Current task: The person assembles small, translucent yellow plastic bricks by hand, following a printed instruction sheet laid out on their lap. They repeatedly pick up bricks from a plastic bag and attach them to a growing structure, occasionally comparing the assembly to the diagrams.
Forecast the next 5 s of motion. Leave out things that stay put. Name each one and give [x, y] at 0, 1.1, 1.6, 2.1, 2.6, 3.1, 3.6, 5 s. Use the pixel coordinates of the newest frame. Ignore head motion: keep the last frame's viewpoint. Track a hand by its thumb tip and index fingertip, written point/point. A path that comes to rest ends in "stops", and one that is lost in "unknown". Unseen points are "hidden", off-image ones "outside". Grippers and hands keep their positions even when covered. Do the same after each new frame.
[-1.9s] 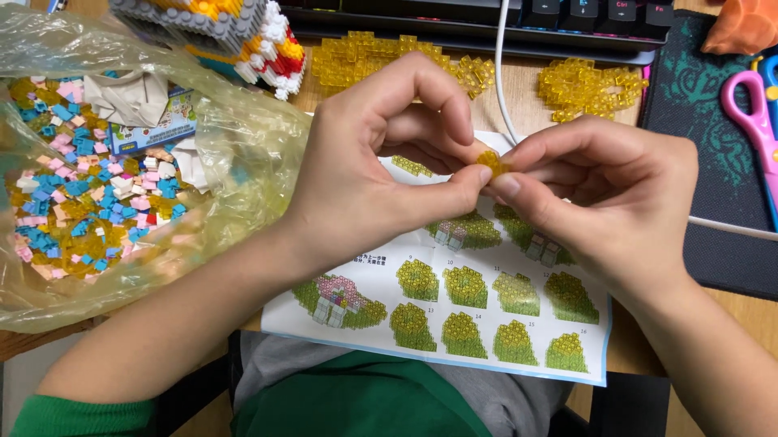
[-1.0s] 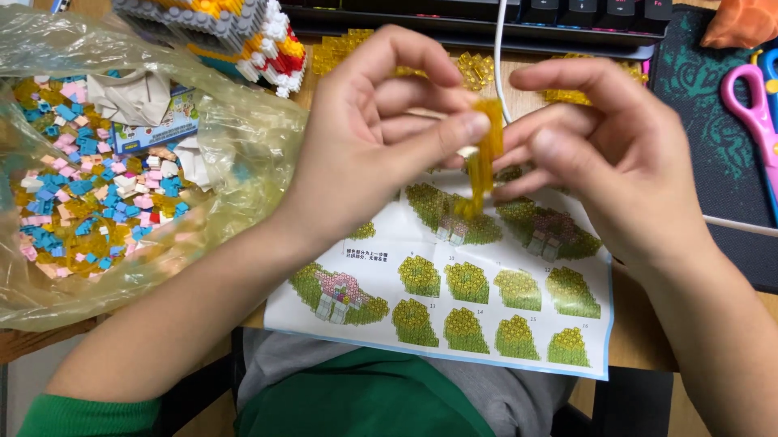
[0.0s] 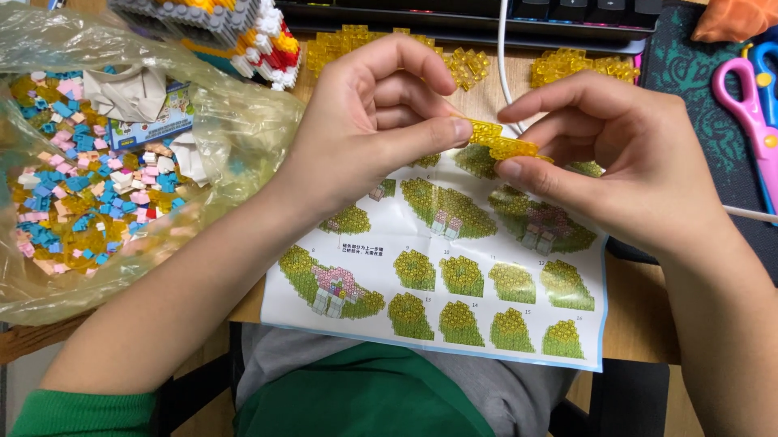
translucent yellow brick strip: [502, 142] [471, 173] [494, 179] [500, 184] stops
printed instruction sheet: [438, 246] [438, 246] [443, 234] stops
left hand: [472, 133]/[445, 94] [447, 169]/[412, 192] [442, 215]/[430, 167] [439, 218]/[444, 113] [436, 210]/[435, 126] [439, 216]/[433, 124] stops
right hand: [501, 175]/[508, 118] [477, 171]/[503, 190] [492, 193]/[490, 169] [498, 197]/[502, 166] [496, 198]/[501, 170] [499, 195]/[502, 168] [489, 197]/[494, 169] [485, 194]/[498, 168]

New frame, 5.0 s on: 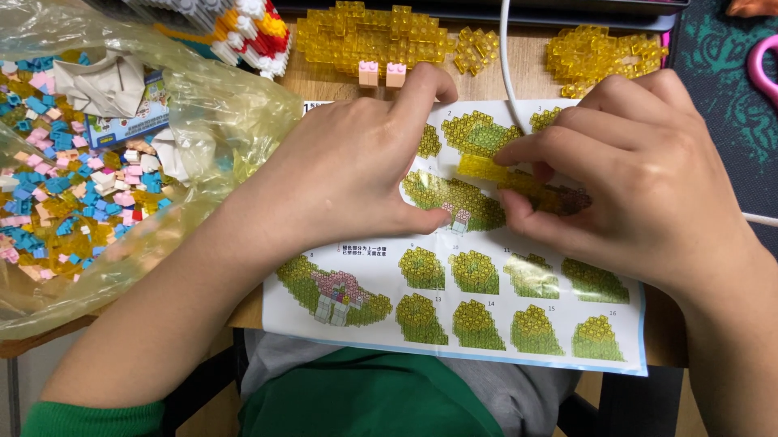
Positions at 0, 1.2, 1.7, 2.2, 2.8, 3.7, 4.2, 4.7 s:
translucent yellow brick strip: [513, 180] [520, 184] [520, 178] [510, 177] [504, 176] [499, 178] stops
printed instruction sheet: [453, 237] [456, 223] stops
right hand: [497, 189]/[511, 161] [524, 201]/[522, 171] [518, 197]/[514, 167] [503, 191]/[509, 164] [497, 183]/[501, 164] [489, 186]/[496, 167] [488, 183]/[491, 162] [484, 184]/[487, 161]

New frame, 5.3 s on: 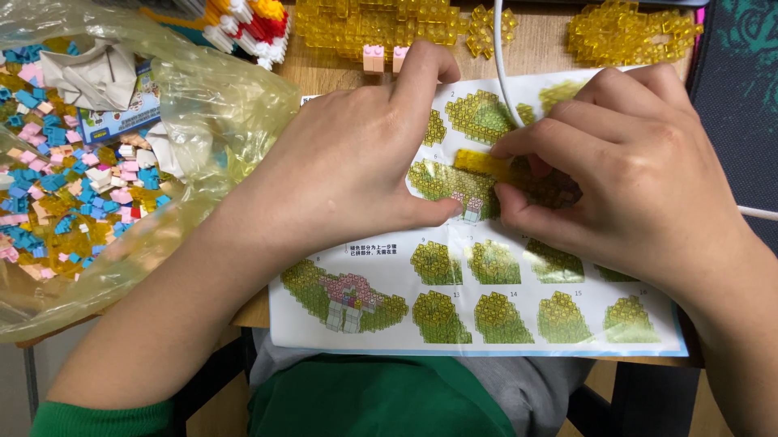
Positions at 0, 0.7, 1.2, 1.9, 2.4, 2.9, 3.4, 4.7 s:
translucent yellow brick strip: [509, 170] [509, 170] [533, 165] [527, 179] [528, 179] [522, 188] [523, 195] [518, 175]
right hand: [498, 183]/[503, 151] [499, 183]/[504, 151] [529, 182]/[530, 149] [523, 191]/[529, 165] [525, 192]/[526, 164] [516, 202]/[521, 168] [515, 205]/[524, 174] [518, 190]/[520, 159]

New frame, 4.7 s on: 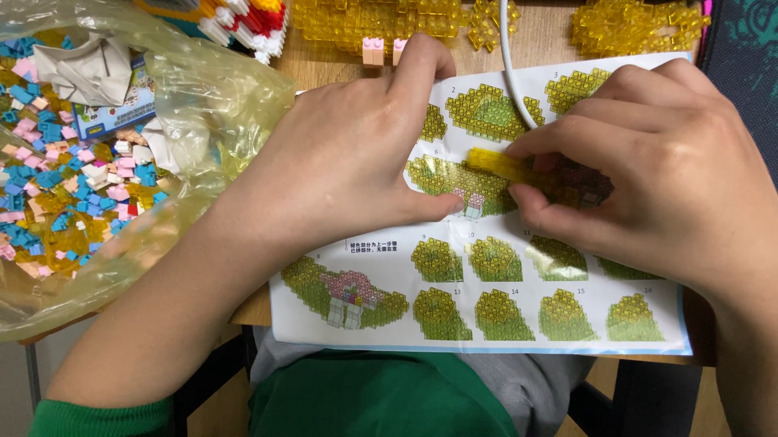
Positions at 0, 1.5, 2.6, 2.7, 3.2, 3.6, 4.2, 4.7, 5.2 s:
translucent yellow brick strip: [518, 171] [509, 169] [505, 173] [504, 172] [483, 165] [494, 168] stops
printed instruction sheet: [470, 215] [469, 215] [456, 225] stops
yellowish plastic bag of bricks: [119, 170] [119, 170] [119, 170] [119, 170] [119, 170] [119, 170] [154, 164] [154, 180] [141, 172]
left hand: [461, 205]/[433, 92] [461, 206]/[434, 95] [444, 153]/[462, 28] [403, 125]/[360, 109] [127, 216]/[70, 140] outside [55, 276]/[7, 252] [38, 215]/[45, 169] [106, 181]/[99, 146]
right hand: [518, 186]/[520, 155] [501, 179]/[507, 155] [501, 188]/[502, 156] [502, 187]/[504, 162] [495, 196]/[498, 156] [395, 187]/[397, 170] [145, 328]/[146, 297] [116, 435]/[119, 384] [464, 288]/[476, 242]

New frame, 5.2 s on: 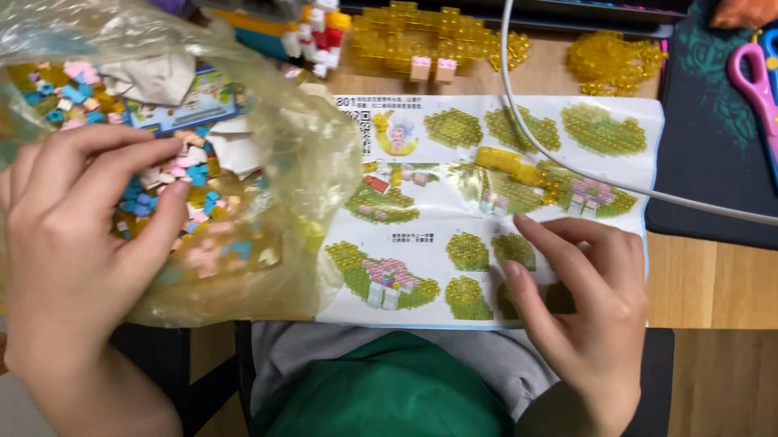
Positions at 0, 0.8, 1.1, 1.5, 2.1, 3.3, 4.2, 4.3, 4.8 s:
printed instruction sheet: [486, 209] [486, 209] [486, 205] [488, 204] [276, 238] stops
yellowish plastic bag of bricks: [176, 176] [171, 174] [171, 174] [168, 172] [174, 163] [214, 159] [231, 148] [228, 148] [200, 144]
left hand: [175, 176]/[173, 142] [184, 176]/[177, 137] [185, 177]/[178, 137] [186, 178]/[176, 136] [51, 234]/outside [7, 235]/outside [60, 222]/[62, 214] [56, 225]/[69, 213] outside
right hand: [515, 263]/[523, 222] [487, 232]/[506, 166] [492, 228]/[484, 175] [492, 228]/[485, 175] [249, 375]/[178, 336] [221, 275]/[174, 234] [171, 152]/[143, 110] [178, 160]/[176, 140] [132, 72]/[50, 38]

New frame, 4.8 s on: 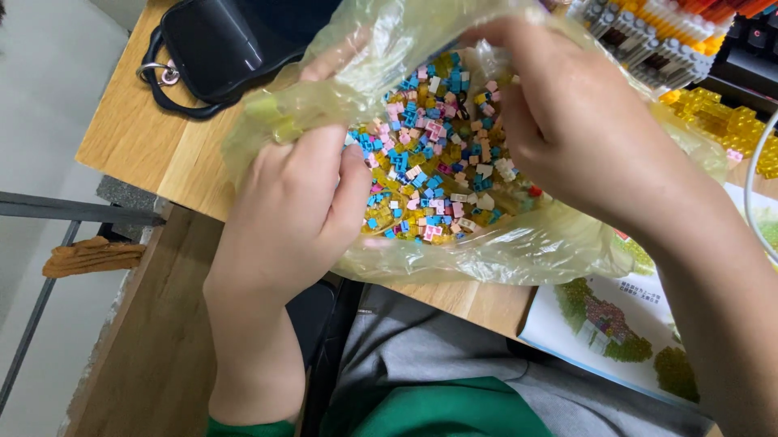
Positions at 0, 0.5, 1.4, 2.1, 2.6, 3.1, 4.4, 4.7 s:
yellowish plastic bag of bricks: [450, 148] [455, 168] [448, 171] [468, 176] stops
left hand: [348, 156]/[321, 187] [389, 231]/[364, 194] [329, 213]/[352, 194] [422, 195]/[440, 184] [419, 233]/[427, 237] [451, 237]/[449, 242] [433, 314]/[441, 250] [436, 312]/[454, 261]
right hand: [520, 88]/[469, 44] [470, 224]/[471, 121] [434, 264]/[453, 245] [502, 291]/[477, 251] [491, 299]/[466, 262] [506, 285]/[481, 254] [636, 209]/[663, 220] [718, 212]/[701, 177]

